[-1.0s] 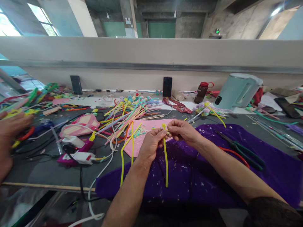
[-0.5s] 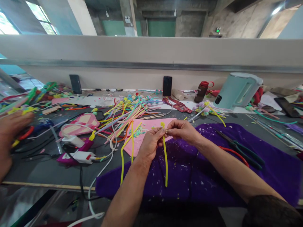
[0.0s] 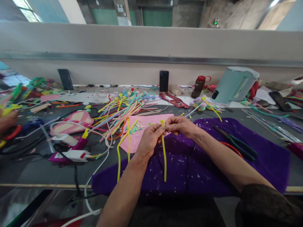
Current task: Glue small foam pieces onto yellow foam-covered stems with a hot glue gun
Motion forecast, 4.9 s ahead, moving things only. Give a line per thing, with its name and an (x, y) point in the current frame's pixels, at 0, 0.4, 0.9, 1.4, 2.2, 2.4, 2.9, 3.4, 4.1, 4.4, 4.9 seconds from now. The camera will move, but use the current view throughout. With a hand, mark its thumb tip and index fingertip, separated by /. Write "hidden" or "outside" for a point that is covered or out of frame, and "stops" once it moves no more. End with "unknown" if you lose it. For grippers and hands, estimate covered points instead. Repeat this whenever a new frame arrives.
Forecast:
yellow fuzzy stem with a bud tip: (164, 151) (165, 150) (165, 149) (164, 147) (161, 147) (161, 147) stops
blue hot glue gun: hidden hidden (174, 128) (177, 125) (180, 112) (183, 105) (186, 106) (184, 113) (181, 116) stops
left hand: (166, 127)/(166, 132) (165, 126)/(165, 130) (165, 126)/(165, 131) (163, 125)/(163, 130) (159, 124)/(159, 128) (159, 124)/(159, 128) (158, 123)/(159, 128) (157, 123)/(157, 129) (158, 124)/(158, 129) stops
right hand: (167, 129)/(167, 129) (167, 127)/(166, 128) (171, 119)/(169, 122) (182, 128)/(184, 126) (185, 120)/(183, 116) (189, 111)/(186, 112) (186, 122)/(186, 110) (184, 125)/(183, 115) (183, 128)/(183, 120) stops

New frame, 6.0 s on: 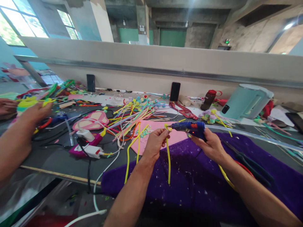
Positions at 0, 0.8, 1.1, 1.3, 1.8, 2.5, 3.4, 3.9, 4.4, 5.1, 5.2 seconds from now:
yellow fuzzy stem with a bud tip: (169, 154) (170, 158) (171, 163) (173, 166) (175, 167) (162, 166) (161, 166) (161, 164) (162, 161) (164, 159) (163, 159)
blue hot glue gun: (191, 127) (183, 132) stops
left hand: (170, 131)/(169, 136) (172, 133)/(172, 139) (177, 137)/(176, 143) (181, 140)/(178, 145) (184, 141)/(180, 147) (184, 146)/(182, 151) (183, 147)/(183, 151) (183, 145)/(182, 150) (182, 141)/(182, 147) (180, 138)/(182, 143) (180, 138)/(182, 143)
right hand: (193, 138)/(193, 134) (189, 136)/(189, 133) (187, 137)/(187, 136) (188, 140)/(185, 137) (187, 143)/(184, 143) (191, 140)/(189, 140) (189, 142)/(186, 143) (190, 141)/(185, 140) (191, 138)/(185, 134) (188, 140)/(184, 132) (188, 139)/(183, 132)

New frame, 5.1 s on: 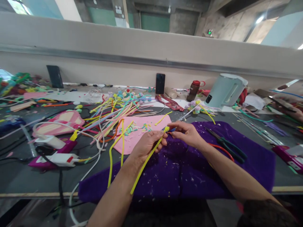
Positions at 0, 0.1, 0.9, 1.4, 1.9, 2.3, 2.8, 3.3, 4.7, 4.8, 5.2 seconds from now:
yellow fuzzy stem with a bud tip: (148, 158) (148, 158) (149, 158) (149, 158) (151, 155) (153, 153) (153, 154) (151, 152) (144, 146) (144, 146) (142, 144)
left hand: (164, 133)/(167, 138) (164, 133)/(166, 138) (163, 131)/(165, 135) (163, 131)/(165, 135) (164, 132)/(166, 136) (167, 133)/(168, 138) (167, 133)/(168, 138) (158, 128)/(161, 131) (141, 122)/(142, 125) (140, 121)/(141, 124) (138, 120)/(138, 124)
right hand: (173, 134)/(168, 126) (172, 133)/(168, 126) (171, 137)/(166, 123) (170, 138)/(165, 125) (171, 132)/(168, 129) (171, 133)/(168, 134) (170, 133)/(168, 136) (167, 138)/(163, 137) (170, 134)/(167, 135) (169, 134)/(167, 136) (167, 139)/(165, 141)

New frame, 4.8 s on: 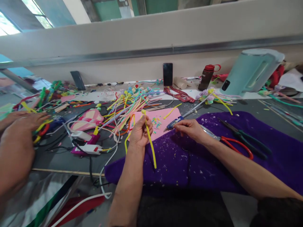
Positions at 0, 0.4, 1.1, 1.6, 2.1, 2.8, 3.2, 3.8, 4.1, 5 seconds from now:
yellow fuzzy stem with a bud tip: (151, 140) (149, 137) (149, 137) (148, 137) (147, 137) (148, 137) (156, 141) (165, 143) stops
small yellow foam piece: hidden hidden hidden hidden hidden hidden (158, 118) (169, 122) stops
left hand: (146, 116)/(147, 119) (144, 115)/(145, 118) (143, 116)/(145, 118) (140, 117)/(143, 117) (141, 116)/(143, 117) (141, 116)/(144, 117) (152, 119)/(154, 119) (165, 124)/(166, 126) stops
right hand: (176, 127)/(174, 129) (174, 132)/(172, 135) (174, 136)/(176, 138) (159, 115)/(162, 117) (153, 119)/(154, 118) (156, 115)/(155, 116) (162, 119)/(161, 118) (170, 122)/(171, 122) stops

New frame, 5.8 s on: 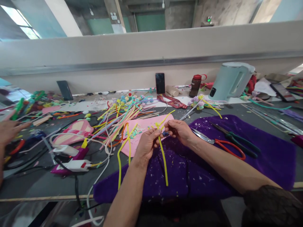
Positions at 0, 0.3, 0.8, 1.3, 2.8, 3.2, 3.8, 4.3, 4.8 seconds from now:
yellow fuzzy stem with a bud tip: (163, 154) (163, 154) (163, 154) (162, 156) (159, 154) (158, 152) (155, 155) (152, 158) (152, 160)
blue hot glue gun: (167, 133) (167, 133) (167, 133) (167, 133) (167, 133) (174, 128) (176, 111) (182, 116) (179, 127)
left hand: (162, 131)/(161, 135) (163, 131)/(162, 136) (163, 131)/(162, 136) (163, 132)/(163, 136) (161, 131)/(159, 136) (159, 131)/(158, 135) (154, 131)/(153, 134) (148, 132)/(149, 134) (148, 135)/(148, 139)
right hand: (169, 122)/(166, 126) (166, 127)/(166, 129) (166, 128)/(166, 131) (165, 131)/(167, 134) (176, 122)/(179, 126) (180, 136)/(183, 132) (182, 117)/(180, 115) (177, 129)/(173, 130) (176, 142)/(171, 141)

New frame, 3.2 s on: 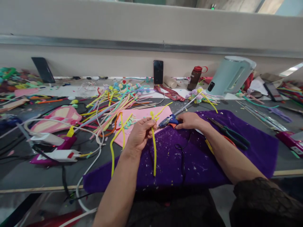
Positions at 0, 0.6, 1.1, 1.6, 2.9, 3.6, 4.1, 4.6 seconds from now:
yellow fuzzy stem with a bud tip: (154, 144) (152, 146) (148, 150) (149, 151) (149, 154) (150, 153) (150, 153) (152, 152)
blue hot glue gun: (170, 120) (175, 102) (182, 107) (180, 118) (178, 121) (178, 122) (178, 123) (181, 120)
left hand: (156, 122)/(155, 126) (151, 121)/(150, 125) (145, 122)/(145, 125) (145, 125)/(144, 129) (146, 130)/(145, 132) (146, 129)/(147, 131) (145, 129)/(145, 134) (148, 128)/(148, 132)
right hand: (176, 128)/(179, 125) (181, 108)/(178, 107) (176, 121)/(172, 122) (175, 134)/(170, 132) (174, 135)/(171, 138) (174, 135)/(176, 141) (174, 137)/(176, 141) (176, 135)/(179, 140)

